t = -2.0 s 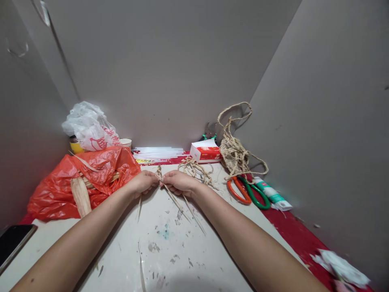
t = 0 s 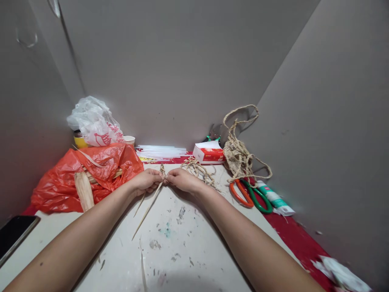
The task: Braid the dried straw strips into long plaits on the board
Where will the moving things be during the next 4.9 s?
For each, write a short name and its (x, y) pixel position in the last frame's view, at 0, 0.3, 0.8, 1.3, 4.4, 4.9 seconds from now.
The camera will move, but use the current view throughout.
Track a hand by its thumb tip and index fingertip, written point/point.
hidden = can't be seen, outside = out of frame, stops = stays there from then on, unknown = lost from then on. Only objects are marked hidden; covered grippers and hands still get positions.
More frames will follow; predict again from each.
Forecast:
wide dried husk leaf: (84, 191) (84, 191) (84, 191) (84, 191) (84, 191) (78, 199)
right hand: (165, 177)/(166, 185) (163, 178)/(168, 183) (164, 180)/(167, 184) (165, 180)/(169, 182) (117, 169)/(115, 170) (70, 180)/(72, 184)

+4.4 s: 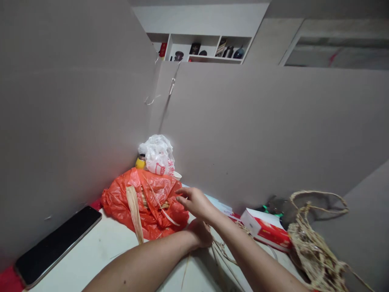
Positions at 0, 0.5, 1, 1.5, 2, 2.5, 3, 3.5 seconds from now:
wide dried husk leaf: (134, 211) (135, 209) (223, 274) (227, 288) (214, 291) outside (214, 286) (234, 263)
right hand: (177, 199)/(173, 199) (139, 191)/(140, 195) (217, 235)/(221, 238) (221, 258)/(227, 257) (220, 250)/(222, 255) (216, 246)/(220, 253) (223, 246)/(222, 252) (285, 239)/(289, 252)

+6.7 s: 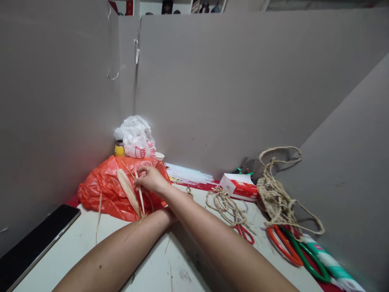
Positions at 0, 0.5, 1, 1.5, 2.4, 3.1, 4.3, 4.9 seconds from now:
long thin straw strip: (140, 195) (253, 248) (202, 207) (202, 204) (224, 240) (226, 259) (190, 235) (190, 242)
right hand: (136, 183)/(136, 173) (214, 197)/(216, 201) (198, 200)/(202, 205) (198, 200)/(203, 202) (201, 207)/(204, 212) (200, 207)/(200, 211) (194, 194)/(195, 201) (196, 200)/(198, 208)

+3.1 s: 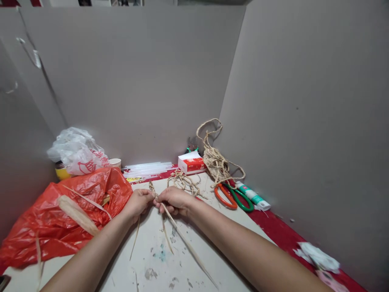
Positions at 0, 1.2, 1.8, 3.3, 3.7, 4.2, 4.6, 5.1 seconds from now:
long thin straw strip: (184, 240) (151, 235) (152, 242) (156, 243) (151, 240) (149, 241) (149, 245) (146, 248)
left hand: (158, 194)/(156, 199) (152, 195)/(150, 191) (155, 198)/(152, 199) (152, 200)/(151, 198) (151, 199)/(149, 199) (150, 199)/(148, 198) (150, 203)/(150, 201) (153, 200)/(151, 200)
right hand: (157, 202)/(156, 206) (149, 192)/(151, 199) (151, 197)/(155, 204) (153, 183)/(152, 184) (153, 199)/(153, 198) (152, 199)/(151, 199) (153, 202)/(153, 208) (148, 202)/(152, 207)

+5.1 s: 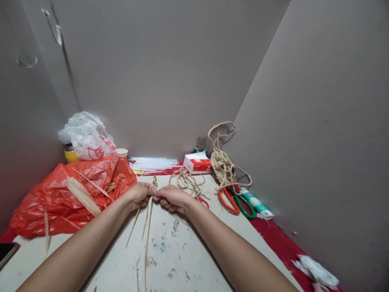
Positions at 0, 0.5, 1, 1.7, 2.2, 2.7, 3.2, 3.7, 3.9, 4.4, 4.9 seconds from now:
long thin straw strip: (148, 237) (143, 244) (143, 247) (142, 249) (140, 239) (117, 224) (147, 234) (154, 220) (154, 217) (155, 217) (163, 217)
left hand: (158, 193)/(156, 192) (159, 192)/(155, 192) (159, 192)/(158, 194) (164, 199)/(164, 199) (161, 199)/(161, 200) (160, 197)/(160, 201) (158, 195)/(157, 195) (159, 196)/(154, 198) (157, 196)/(154, 198) (157, 197)/(157, 198) (158, 197)/(156, 196)
right hand: (154, 194)/(157, 200) (157, 195)/(157, 200) (155, 195)/(157, 199) (158, 197)/(163, 197) (159, 196)/(162, 199) (158, 197)/(161, 202) (159, 198)/(161, 201) (160, 201)/(161, 204) (160, 201)/(163, 206) (156, 202)/(158, 211) (154, 212)/(159, 220)

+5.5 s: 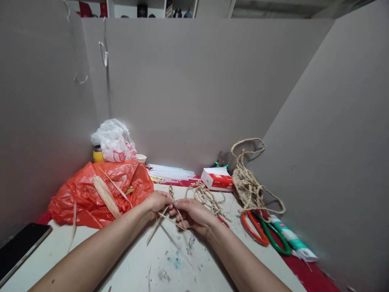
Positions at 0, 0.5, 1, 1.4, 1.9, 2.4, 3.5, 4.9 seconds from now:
long thin straw strip: (173, 222) (171, 230) (155, 239) (157, 239) (176, 258) (191, 261) (204, 263) (193, 253)
left hand: (175, 202)/(173, 202) (175, 202)/(174, 203) (174, 203)/(175, 203) (173, 201)/(175, 205) (177, 211)/(178, 209) (177, 203)/(175, 210) (177, 206)/(172, 207) (179, 211)/(179, 215)
right hand: (172, 205)/(170, 208) (176, 207)/(178, 210) (176, 205)/(179, 208) (175, 205)/(176, 209) (176, 208)/(181, 209) (178, 208)/(179, 210) (177, 219)/(176, 224) (177, 207)/(179, 212)

